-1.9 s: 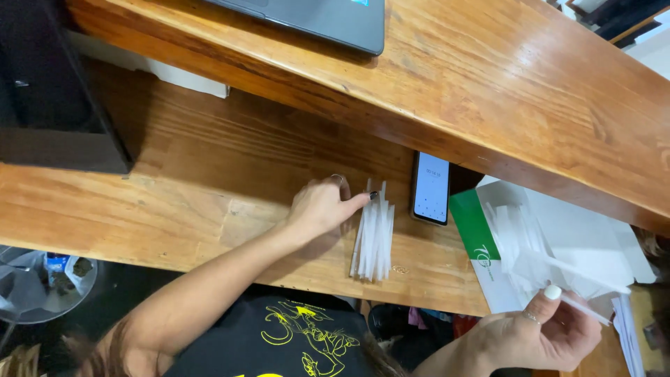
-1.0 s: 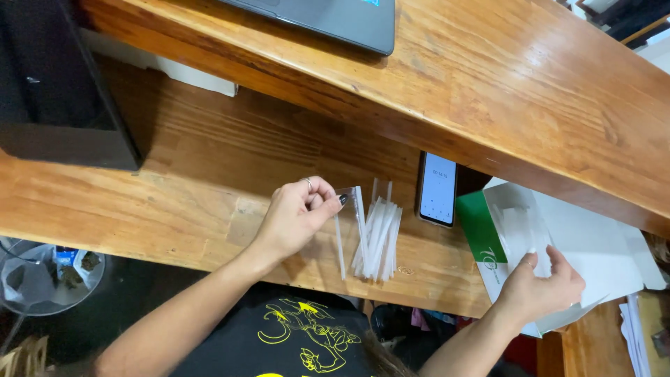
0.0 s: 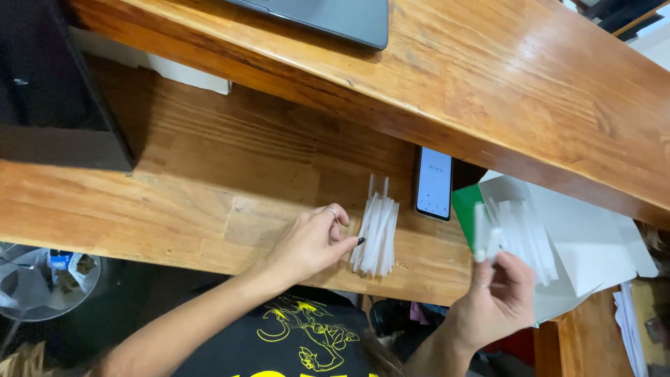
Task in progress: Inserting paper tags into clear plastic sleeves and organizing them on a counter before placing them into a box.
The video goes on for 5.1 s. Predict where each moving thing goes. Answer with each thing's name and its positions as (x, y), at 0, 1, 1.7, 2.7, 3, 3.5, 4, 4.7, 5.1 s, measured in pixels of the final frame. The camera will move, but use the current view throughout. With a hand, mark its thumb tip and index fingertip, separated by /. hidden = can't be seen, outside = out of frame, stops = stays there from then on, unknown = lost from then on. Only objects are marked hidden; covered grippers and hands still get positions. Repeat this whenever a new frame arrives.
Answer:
clear plastic sleeve: hidden (357, 209) (531, 223) hidden hidden hidden hidden hidden hidden
clear plastic sleeve: hidden hidden hidden hidden (375, 239) (373, 237) (389, 252) (541, 242) hidden
clear plastic sleeve: hidden hidden hidden hidden (365, 242) (359, 241) (342, 234) (322, 228) (323, 232)
left hand: (357, 240)/(345, 230) (343, 227)/(341, 241) (353, 255)/(356, 251) (354, 268)/(358, 233) (352, 264)/(362, 239) (353, 250)/(353, 224) (334, 230)/(335, 221) (317, 223)/(318, 212) (320, 227)/(320, 215)
right hand: (482, 249)/(497, 254) (510, 238)/(516, 233) (525, 233)/(541, 239) (389, 237)/(405, 222) (373, 240)/(386, 231) (378, 229)/(385, 226) (399, 250)/(402, 242) (564, 257)/(570, 247) (550, 247)/(554, 243)

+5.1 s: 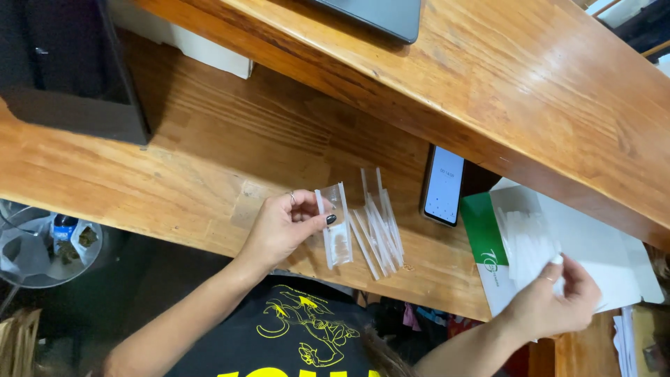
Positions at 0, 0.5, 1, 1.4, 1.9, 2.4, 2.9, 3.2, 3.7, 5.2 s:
clear plastic sleeve: (334, 225) (361, 242) (512, 244) (522, 249) (554, 256) hidden hidden hidden hidden hidden
clear plastic sleeve: hidden hidden (377, 248) (373, 248) (363, 229) (336, 220) (343, 229) (451, 241) (561, 255) hidden
clear plastic sleeve: hidden hidden hidden hidden hidden hidden hidden hidden (381, 244) (361, 228)
clear plastic sleeve: hidden hidden hidden hidden hidden hidden hidden hidden (374, 240) (350, 210)
left hand: (331, 220)/(332, 208) (350, 244)/(351, 222) (371, 244)/(387, 241) (360, 244)/(369, 249) (346, 232)/(346, 224) (331, 227)/(327, 211) (346, 247)/(331, 233) (360, 232)/(367, 222) (371, 235)/(383, 236) (341, 214)/(338, 209)
right hand: (561, 261)/(566, 258) (377, 256)/(381, 243) (513, 264)/(524, 263) (528, 264)/(538, 270) (583, 279)/(592, 270) (567, 269)/(575, 271) (356, 254)/(362, 237) (457, 260)/(464, 251) (575, 277)/(582, 272) (468, 241)/(474, 234)

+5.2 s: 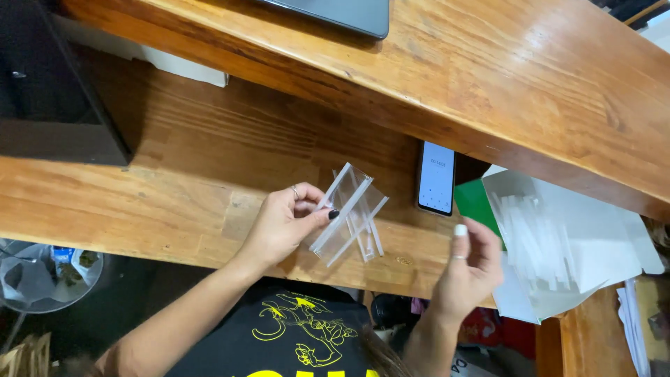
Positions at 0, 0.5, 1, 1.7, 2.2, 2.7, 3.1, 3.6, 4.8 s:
clear plastic sleeve: (353, 226) (359, 233) (375, 236) (545, 221) hidden hidden hidden hidden hidden
clear plastic sleeve: (340, 209) (339, 221) (335, 238) (299, 215) (312, 221) (331, 238) (379, 237) (465, 229) hidden
clear plastic sleeve: (360, 204) (360, 204) (360, 204) (360, 204) (360, 204) (360, 204) (360, 204) (340, 198) (328, 205)
clear plastic sleeve: hidden hidden hidden (365, 225) (365, 225) (365, 225) (363, 229) (361, 235) (338, 248)
left hand: (331, 214)/(328, 209) (336, 231)/(333, 227) (329, 241)/(330, 233) (298, 226)/(294, 214) (314, 232)/(313, 230) (320, 252)/(336, 235) (369, 250)/(366, 244) (353, 238)/(367, 240) (317, 212)/(323, 186)
right hand: (461, 230)/(466, 223) (361, 234)/(366, 229) (380, 231)/(384, 228) (559, 244)/(567, 232) (474, 223)/(480, 221) (348, 255)/(350, 248) (391, 255)/(394, 249) (473, 244)/(484, 240) (462, 245)/(471, 238)

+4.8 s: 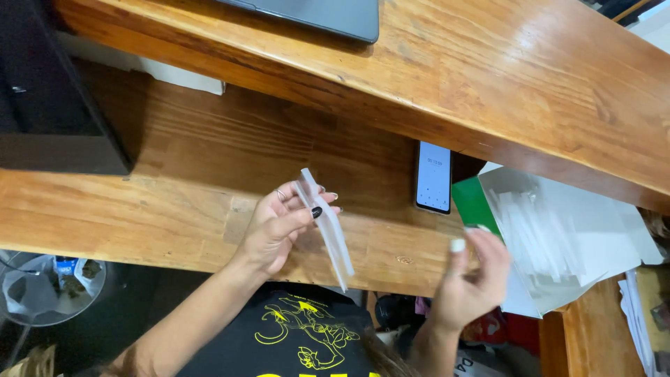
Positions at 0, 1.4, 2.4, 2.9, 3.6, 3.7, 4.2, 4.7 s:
clear plastic sleeve: (317, 207) (283, 246) (319, 252) (331, 249) (356, 253) (356, 254) (554, 227) hidden
clear plastic sleeve: (335, 249) (341, 235) (515, 199) (509, 202) (476, 225) stops
left hand: (313, 215)/(318, 189) (295, 254)/(307, 233) (318, 253)/(315, 236) (330, 253)/(320, 237) (355, 262)/(345, 248) (353, 263)/(347, 246) (321, 249)/(321, 236) (305, 243)/(308, 235)
right hand: (458, 241)/(467, 234) (391, 247)/(374, 237) (536, 204)/(538, 196) (515, 206)/(523, 197) (361, 277)/(366, 252) (363, 272)/(364, 261) (587, 245)/(586, 232) (556, 228)/(561, 205)

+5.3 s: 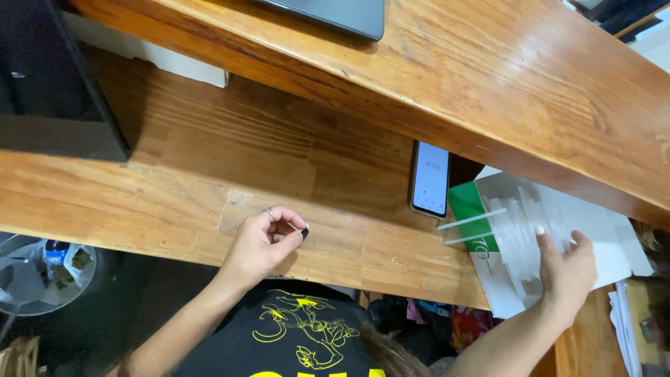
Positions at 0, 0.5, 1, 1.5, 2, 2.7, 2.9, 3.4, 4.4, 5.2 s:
clear plastic sleeve: hidden hidden (566, 236) (579, 263) (332, 229) (293, 202) (246, 173) (230, 165) stops
clear plastic sleeve: hidden hidden (566, 236) (585, 262) (344, 231) (342, 219) (342, 220) (334, 218) (284, 180) (288, 180)
clear plastic sleeve: hidden hidden (570, 236) (592, 264) (361, 218) (375, 210) (372, 211) (360, 210) (349, 202) (304, 206)
clear plastic sleeve: hidden hidden (566, 238) (585, 268) (355, 231) (374, 234) (373, 234) (365, 231) (358, 228) (358, 215)
left hand: (302, 234)/(304, 229) (299, 231)/(301, 226) (302, 232)/(303, 227) (319, 232)/(324, 219) (329, 228)/(331, 212) (285, 198)/(282, 179) (236, 168)/(233, 151) (254, 169)/(246, 156) (275, 185)/(269, 183) (308, 191)/(306, 173)
right hand: (544, 231)/(575, 236) (560, 233)/(562, 242) (551, 245)/(588, 247) (537, 249)/(593, 242) (348, 234)/(342, 223) (364, 221)/(363, 211) (362, 221)/(362, 208) (355, 221)/(355, 211) (344, 222)/(349, 211) (353, 207)/(365, 190)

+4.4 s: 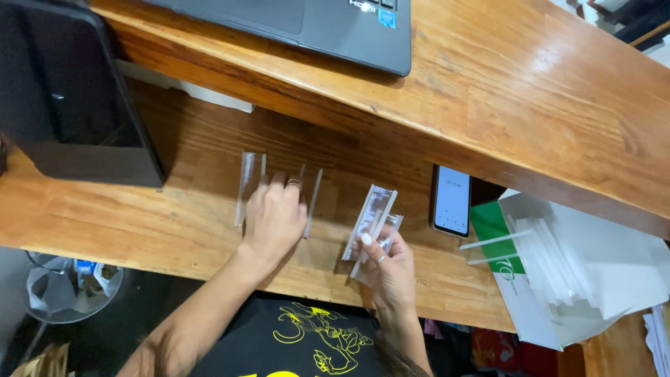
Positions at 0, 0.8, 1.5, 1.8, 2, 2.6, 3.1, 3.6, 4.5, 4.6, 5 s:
clear plastic sleeve: (496, 247) (496, 247) (496, 247) (496, 247) (496, 247) (496, 247) (501, 249) (505, 252) (250, 187) (247, 189) (255, 194)
clear plastic sleeve: (370, 223) (326, 228) (321, 246) (345, 249) (389, 226) (397, 224) stops
clear plastic sleeve: (378, 247) (377, 233) (356, 213) stops
left hand: (295, 203)/(290, 200) (328, 210)/(326, 192) (321, 230)/(316, 201) (343, 233)/(338, 203) (348, 226)/(335, 186) (303, 248)/(292, 202) (299, 247)/(294, 204) (320, 279)/(292, 295) (234, 178)/(239, 173) (233, 177)/(238, 173) (245, 196)/(250, 188)
right hand: (364, 241)/(368, 229) (372, 225)/(384, 208) (351, 204)/(372, 193) (346, 250)/(351, 226) (385, 227)/(391, 212) (398, 217)/(406, 218) (477, 258)/(506, 268) (483, 253)/(499, 268) (363, 285)/(366, 257) (372, 286)/(376, 258) (521, 264)/(535, 261)

